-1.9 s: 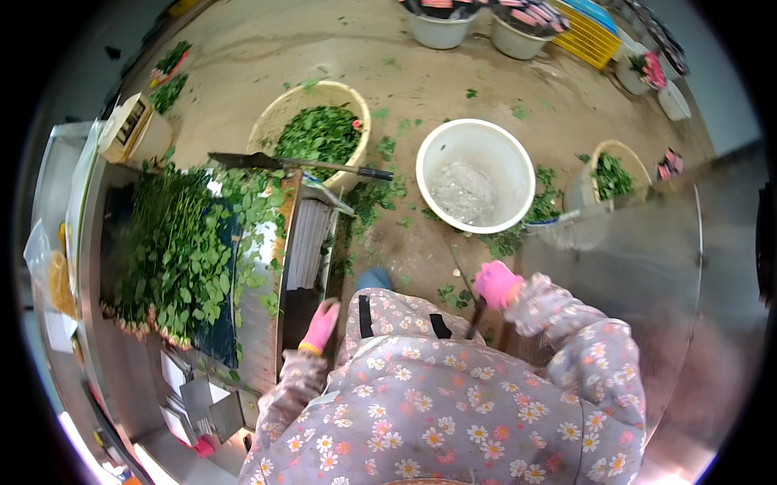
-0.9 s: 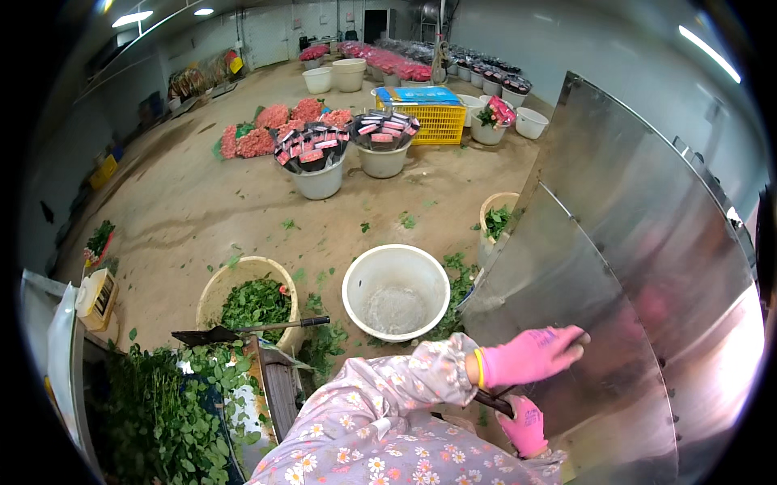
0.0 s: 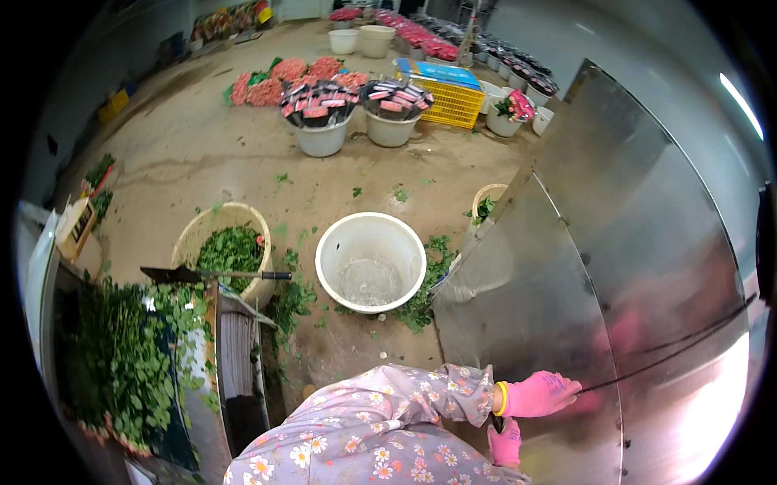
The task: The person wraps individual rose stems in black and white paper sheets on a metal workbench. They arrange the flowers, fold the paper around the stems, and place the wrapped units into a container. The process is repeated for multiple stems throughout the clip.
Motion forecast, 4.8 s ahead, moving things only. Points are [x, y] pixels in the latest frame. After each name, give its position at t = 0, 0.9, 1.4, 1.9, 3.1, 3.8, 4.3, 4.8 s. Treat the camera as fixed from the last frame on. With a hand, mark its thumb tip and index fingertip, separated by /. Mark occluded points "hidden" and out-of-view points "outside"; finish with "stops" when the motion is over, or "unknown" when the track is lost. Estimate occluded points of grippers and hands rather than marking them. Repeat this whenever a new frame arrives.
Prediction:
white paper sheet: hidden hidden hidden hidden [159, 483] outside outside outside
left hand: [567, 402]/[566, 392] [272, 431]/[265, 420] outside outside outside outside outside outside
right hand: [490, 428]/[503, 420] [302, 386]/[294, 376] unknown

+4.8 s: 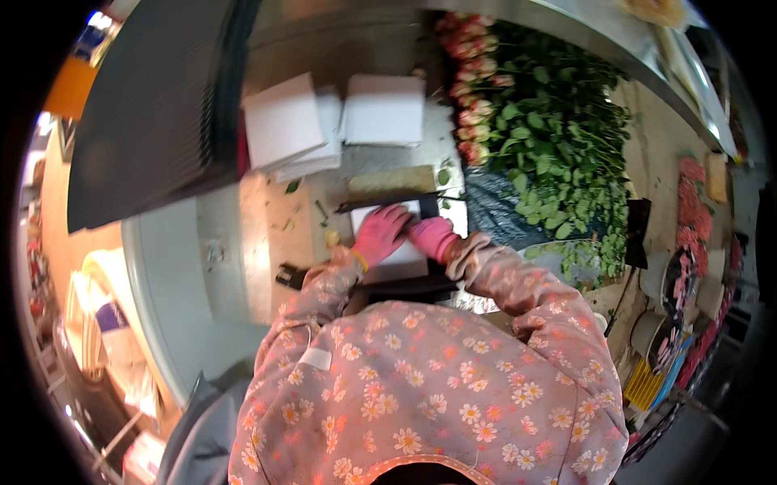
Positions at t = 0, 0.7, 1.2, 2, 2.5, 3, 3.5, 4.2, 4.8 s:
black corrugated wrapping sheet: [401, 245] [400, 229] stops
pink and cream rose: hidden [478, 128] [481, 214] [389, 273] [391, 276] hidden hidden hidden hidden
pink and cream rose: hidden hidden hidden [472, 118] [568, 110] [385, 264] stops
pink and cream rose: hidden hidden hidden hidden hidden hidden [478, 110] [616, 135] [649, 167]
left hand: [406, 233]/[410, 220] [401, 242]/[406, 223] [404, 236]/[410, 216] [391, 285]/[390, 269] [391, 285]/[387, 272] [390, 275]/[371, 248] [384, 282]/[385, 259] [384, 283]/[382, 259] [384, 286]/[379, 261]
right hand: [404, 241]/[411, 233] [493, 138]/[497, 126] [513, 221]/[508, 213] [500, 135]/[497, 131] [571, 124]/[571, 110] [400, 263]/[390, 248] [495, 135]/[499, 139] [621, 147]/[622, 126] [642, 170]/[649, 159]

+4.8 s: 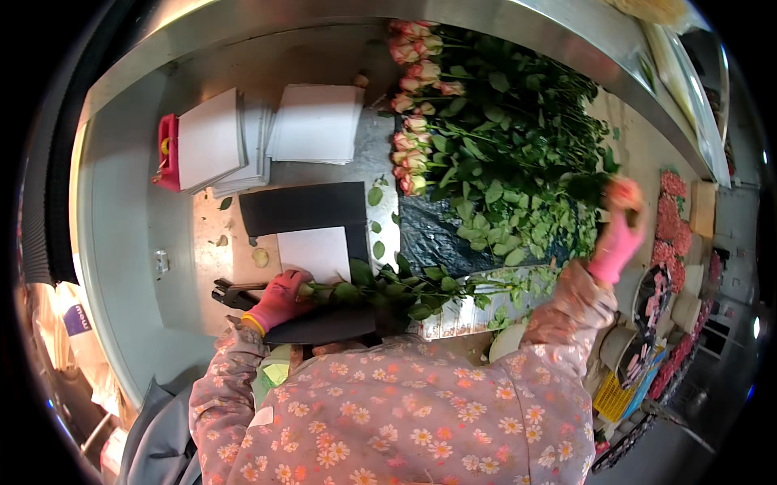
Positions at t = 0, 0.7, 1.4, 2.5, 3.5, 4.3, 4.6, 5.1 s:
pink and cream rose: [623, 194] [306, 264] [305, 272] [305, 272] hidden hidden hidden hidden
pink and cream rose: hidden hidden [418, 123] [423, 134] [308, 264] [308, 260] [308, 260] hidden
pink and cream rose: hidden hidden hidden hidden [416, 170] [415, 166] [447, 143] [317, 254]
left hand: [313, 305]/[309, 279] [314, 282]/[296, 251] [307, 286]/[308, 260] [307, 286]/[307, 260] [308, 264]/[308, 250] [307, 272]/[308, 250] [307, 273]/[308, 247] [315, 269]/[311, 243]
right hand: [614, 196]/[624, 183] [322, 264]/[320, 249] [424, 173]/[417, 170] [474, 156]/[467, 147] [326, 274]/[325, 261] [444, 184]/[439, 174] [459, 156]/[465, 147] [348, 255]/[345, 248]

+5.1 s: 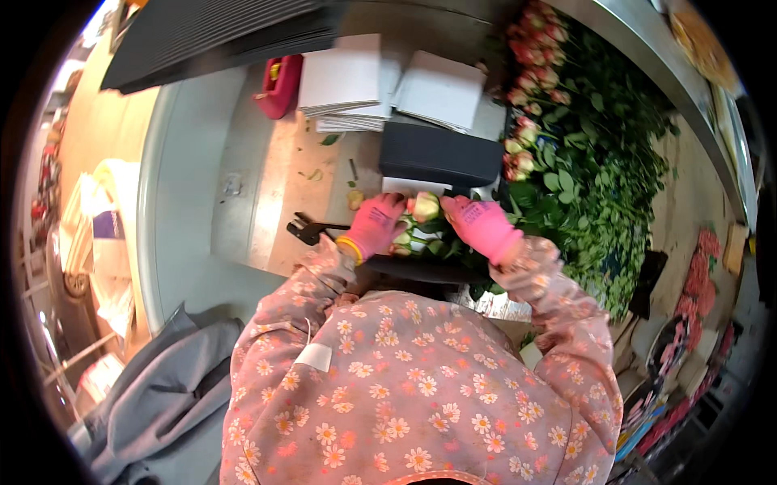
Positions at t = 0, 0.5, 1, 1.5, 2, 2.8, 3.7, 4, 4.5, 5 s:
white paper sheet: [441, 90] [441, 90] [441, 90] [441, 90] [448, 97] [429, 218] stops
pink and cream rose: [422, 207] [404, 197] [398, 194] [398, 194] hidden hidden hidden hidden hidden hidden
pink and cream rose: hidden hidden hidden hidden hidden hidden [523, 145] [520, 130] [426, 247] [407, 251]
left hand: [404, 227]/[407, 201] [401, 227]/[407, 200] [394, 225]/[401, 200] [397, 226]/[402, 201] [404, 229]/[408, 201] [375, 210]/[381, 191] [413, 223]/[421, 205] [411, 221]/[422, 204] [419, 218]/[428, 201] [421, 232]/[418, 214]
right hand: [454, 214]/[452, 207] [420, 198]/[418, 194] [540, 220]/[546, 196] [587, 195]/[593, 199] [462, 111]/[473, 113] [458, 234]/[462, 235] [560, 143]/[551, 135] [541, 137]/[538, 129] [453, 250]/[448, 239] [422, 260]/[422, 252]

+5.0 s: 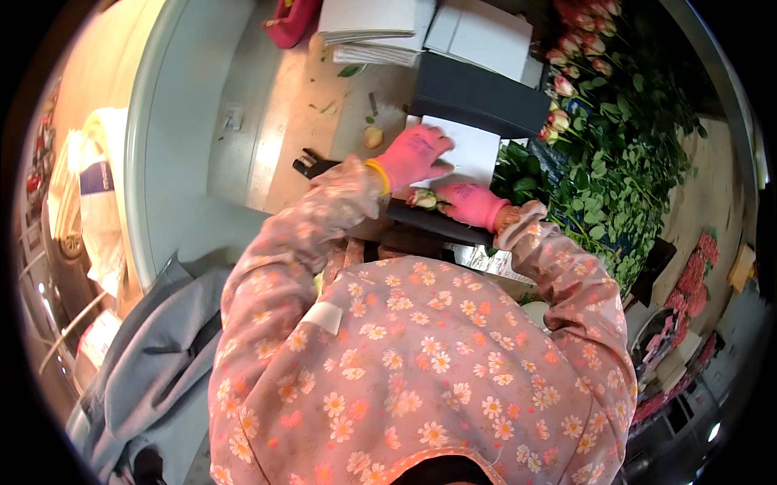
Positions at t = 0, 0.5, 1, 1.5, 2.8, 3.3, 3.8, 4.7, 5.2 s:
pair of pink and cream roses: hidden [553, 120] [584, 97] [546, 87] [463, 188] [418, 176] [427, 176] stops
small bunch of pink and cream roses: hidden [543, 123] [543, 123] [543, 123] [543, 123] [543, 123] [534, 122] [546, 158] [486, 128]
left hand: [439, 179]/[437, 159] [413, 211]/[413, 189] [408, 212]/[408, 190] [407, 214]/[410, 190] [414, 194]/[417, 184] [414, 194]/[403, 155] [410, 190]/[420, 166] [407, 183]/[416, 160] [405, 179]/[416, 155]
right hand: [437, 209]/[437, 200] [564, 135]/[565, 128] [592, 117]/[595, 112] [543, 115]/[544, 85] [484, 207]/[487, 170] [437, 193]/[435, 162] [551, 149]/[557, 142] [603, 199]/[606, 180] [525, 160]/[531, 133]

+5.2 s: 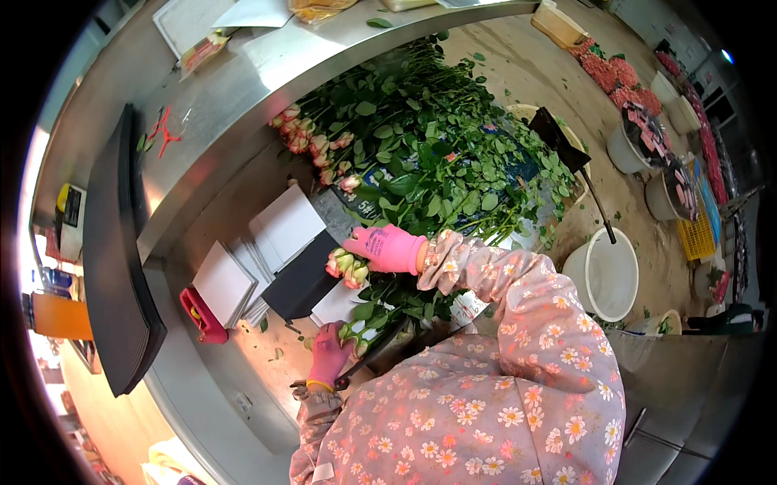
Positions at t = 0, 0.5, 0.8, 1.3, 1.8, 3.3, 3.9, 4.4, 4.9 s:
small bunch of pink and cream roses: [347, 268] [351, 262] [614, 205] [638, 239] [566, 86] [285, 45] stops
pink and cream rose: hidden hidden hidden hidden hidden [342, 196] [342, 318] [346, 318] [342, 328]
pink and cream rose: [350, 183] [350, 183] [350, 183] [350, 183] [350, 183] [350, 183] [350, 183] [350, 183] [358, 212]
left hand: [353, 342]/[342, 324] [352, 342]/[341, 324] [352, 343]/[341, 325] [351, 345]/[340, 326] [355, 340]/[344, 325] [359, 350]/[346, 331] [352, 331]/[337, 319] [354, 329]/[332, 309] [350, 337]/[334, 316]
right hand: [370, 263]/[352, 248] [373, 260]/[359, 240] [592, 200]/[595, 181] [630, 232]/[631, 223] [581, 108]/[605, 24] [355, 185]/[355, 181] [355, 297]/[354, 293] [357, 307]/[350, 303] [372, 199]/[366, 194]

